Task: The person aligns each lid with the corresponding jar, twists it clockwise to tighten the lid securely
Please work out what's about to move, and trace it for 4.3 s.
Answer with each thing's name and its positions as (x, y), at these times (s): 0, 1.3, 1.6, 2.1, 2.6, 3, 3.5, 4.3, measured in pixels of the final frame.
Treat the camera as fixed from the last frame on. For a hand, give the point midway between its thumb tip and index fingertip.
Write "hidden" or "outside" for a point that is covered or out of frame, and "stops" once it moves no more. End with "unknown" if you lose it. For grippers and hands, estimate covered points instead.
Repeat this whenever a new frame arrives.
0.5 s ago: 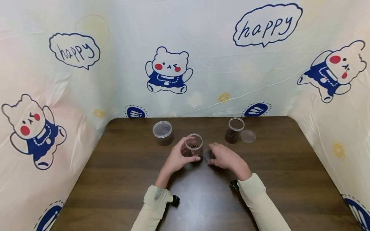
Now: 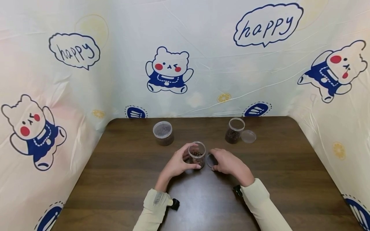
small clear plastic lid: (212, 161) (216, 156) (218, 156) (218, 156) (218, 153) (213, 149) (202, 147) (199, 150)
right hand: (206, 161) (213, 157) (212, 156) (212, 157) (210, 153) (204, 149) (194, 149) (191, 150)

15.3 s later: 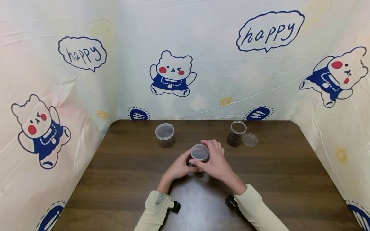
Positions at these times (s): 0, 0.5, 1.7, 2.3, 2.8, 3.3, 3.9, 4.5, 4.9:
narrow clear jar of brown beans: (199, 158) (199, 158) (199, 158) (199, 158) (199, 158) (199, 158) (202, 154) (204, 142) (203, 135)
small clear plastic lid: (199, 152) (199, 152) (200, 152) (199, 152) (199, 153) (199, 153) (202, 148) (204, 136) (203, 129)
left hand: (197, 159) (198, 160) (198, 160) (197, 159) (195, 159) (192, 159) (194, 156) (196, 144) (196, 137)
right hand: (191, 152) (193, 152) (191, 154) (190, 153) (191, 155) (194, 159) (196, 155) (199, 143) (199, 136)

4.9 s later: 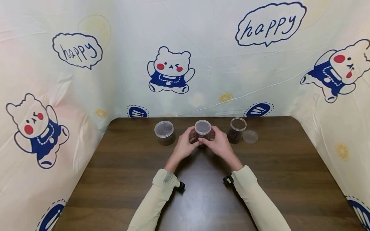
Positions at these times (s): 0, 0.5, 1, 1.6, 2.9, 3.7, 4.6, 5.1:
left hand: (195, 135) (193, 131) (193, 132) (192, 132) (203, 137) (223, 134) (228, 132) (230, 130)
right hand: (198, 133) (196, 130) (196, 131) (196, 132) (217, 135) (246, 131) (246, 135) (245, 136)

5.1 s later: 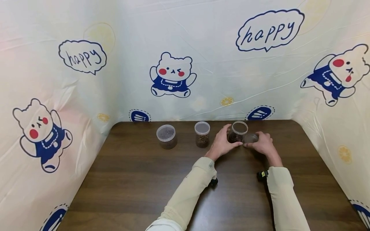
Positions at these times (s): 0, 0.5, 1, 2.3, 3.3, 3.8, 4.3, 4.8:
clear jar with dark contents: (238, 133) (238, 133) (239, 134) (236, 139) (207, 158) (203, 160) stops
wider clear plastic lid: (251, 139) (251, 139) (251, 140) (251, 141) (228, 161) (223, 164) stops
left hand: (231, 133) (234, 134) (234, 134) (232, 141) (206, 160) (200, 162) stops
right hand: (247, 139) (247, 140) (247, 140) (244, 141) (222, 162) (216, 165) stops

